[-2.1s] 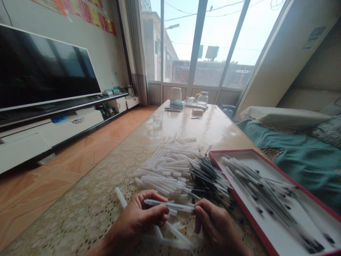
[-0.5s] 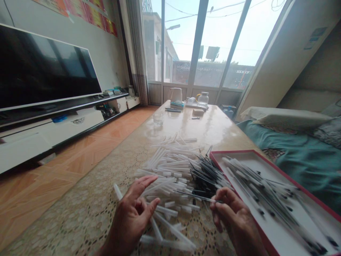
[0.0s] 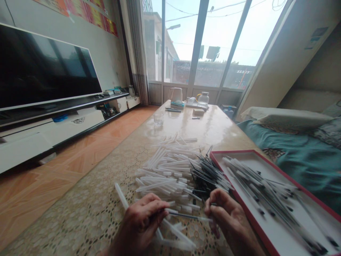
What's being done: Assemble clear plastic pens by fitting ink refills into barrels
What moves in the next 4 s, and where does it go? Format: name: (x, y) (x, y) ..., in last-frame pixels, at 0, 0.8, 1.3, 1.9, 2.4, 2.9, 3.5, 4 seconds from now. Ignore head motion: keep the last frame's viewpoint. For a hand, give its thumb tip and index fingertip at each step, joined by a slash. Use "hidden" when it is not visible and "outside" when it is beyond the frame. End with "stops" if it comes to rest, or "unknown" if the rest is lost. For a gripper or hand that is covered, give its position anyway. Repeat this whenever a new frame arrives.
ink refill with white plug: (189, 216) (186, 223) stops
clear plastic pen barrel: hidden hidden hidden (192, 200) (184, 229) (202, 212) (186, 211) (174, 213)
left hand: (165, 212)/(174, 211) (164, 207)/(170, 205) (162, 203)/(166, 204) (163, 210)/(171, 193) (176, 232)/(174, 233) (164, 215)/(160, 234) (167, 209)/(166, 194) (175, 214)/(171, 213)
right hand: (206, 205)/(211, 208) (224, 182)/(223, 177) (247, 189)/(248, 193) (209, 213)/(209, 219) (192, 232)/(199, 243) (206, 218)/(215, 228) (196, 217)/(195, 229) (200, 209)/(199, 231)

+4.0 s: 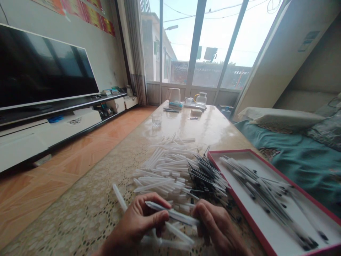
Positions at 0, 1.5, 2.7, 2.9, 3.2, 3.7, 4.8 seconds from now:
clear plastic pen barrel: (172, 213) (168, 205) (169, 204) (168, 204) (156, 189) (158, 191) hidden
left hand: (173, 214)/(169, 213) (167, 206)/(163, 204) (168, 203)/(163, 203) (168, 203)/(162, 203) (153, 190)/(152, 189) (153, 195)/(154, 190) (151, 191)/(153, 189)
right hand: (197, 208)/(197, 230) (194, 209)/(197, 227) (197, 210)/(196, 211) (198, 209)/(199, 217) (225, 188)/(224, 195) (242, 180)/(239, 175) unknown

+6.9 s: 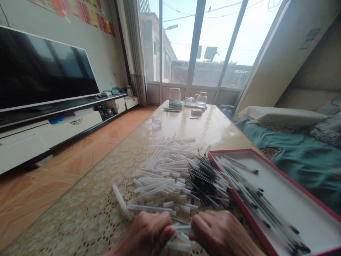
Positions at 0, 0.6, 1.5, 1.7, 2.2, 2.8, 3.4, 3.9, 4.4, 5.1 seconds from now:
clear plastic pen barrel: (183, 228) (216, 191) (174, 213) (172, 209) (170, 207) stops
left hand: (173, 229)/(167, 243) (154, 191)/(149, 215) (173, 213)/(167, 213) (169, 208)/(163, 208) (169, 206)/(162, 208) (168, 206)/(162, 207) (168, 206)/(162, 207) (168, 204)/(162, 206) stops
right hand: (191, 232)/(199, 237) (215, 198)/(221, 208) (195, 210)/(198, 230) (199, 208)/(207, 230) (193, 214)/(196, 219) (195, 209)/(199, 226) (196, 208)/(196, 223) (195, 211)/(196, 218) (195, 214)/(193, 215) (195, 209)/(196, 217)

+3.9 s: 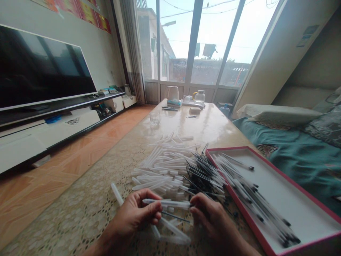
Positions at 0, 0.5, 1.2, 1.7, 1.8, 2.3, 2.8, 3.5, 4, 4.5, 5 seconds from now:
clear plastic pen barrel: (167, 203) (168, 202) (166, 204) (156, 190) (156, 189) (157, 197) (158, 197) (155, 197) stops
clear plastic pen barrel: hidden hidden hidden hidden hidden hidden (237, 177) (180, 214) (179, 225) (184, 224) (197, 193)
left hand: (165, 202)/(159, 203) (165, 203)/(159, 203) (164, 201)/(158, 202) (153, 189)/(149, 186) (155, 189)/(152, 182) (154, 187)/(146, 175) (154, 189)/(150, 179) (167, 217)/(172, 214) (169, 226)/(165, 238) (174, 218)/(164, 252) (157, 197)/(159, 176)
right hand: (191, 207)/(192, 215) (191, 210)/(189, 211) (192, 205)/(193, 214) (223, 180)/(223, 184) (225, 178)/(225, 180) (233, 185)/(236, 185) (243, 176)/(244, 179) (192, 224)/(194, 219) (184, 229)/(194, 234) (187, 227)/(198, 231) (205, 198)/(197, 199)

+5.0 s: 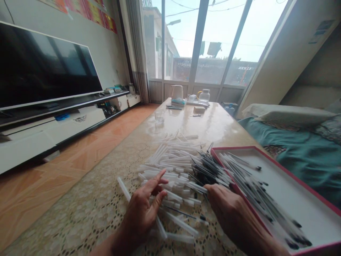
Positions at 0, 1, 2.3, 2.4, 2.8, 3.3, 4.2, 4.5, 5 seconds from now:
clear plastic pen barrel: (202, 190) (173, 201) (172, 201) (172, 201) (172, 200) (172, 200) (163, 187) (160, 187) (166, 191)
black ink refill: hidden hidden hidden hidden hidden hidden (193, 191) (210, 175) hidden
left hand: (163, 192)/(165, 172) (174, 203)/(170, 201) (174, 201)/(168, 201) (174, 201)/(169, 200) (173, 200)/(168, 200) (173, 200)/(168, 200) (163, 188)/(158, 188) (162, 187)/(158, 186) (161, 183)/(151, 170)
right hand: (211, 195)/(203, 197) (199, 202)/(205, 220) (198, 204)/(201, 222) (196, 206)/(197, 214) (195, 208)/(195, 207) (198, 204)/(197, 217) (211, 195)/(210, 200) (223, 182)/(222, 184) (247, 182)/(251, 186)

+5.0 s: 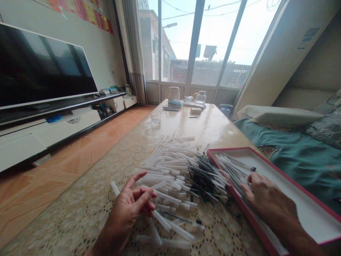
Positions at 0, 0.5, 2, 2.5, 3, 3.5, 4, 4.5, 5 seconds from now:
clear plastic pen barrel: (239, 179) (224, 171) (181, 226) (190, 196) (173, 212) (170, 205) stops
left hand: (157, 187)/(147, 173) (166, 202)/(163, 200) (170, 216)/(154, 241) (160, 196)/(161, 179) (174, 213)/(169, 211) (170, 206)/(165, 205) stops
right hand: (243, 184)/(247, 187) (228, 182)/(223, 184) (195, 224)/(204, 233) (199, 206)/(196, 211) (192, 212)/(194, 229) (193, 205)/(199, 224) (195, 204)/(198, 227) (192, 208)/(193, 214) (195, 204)/(196, 223)

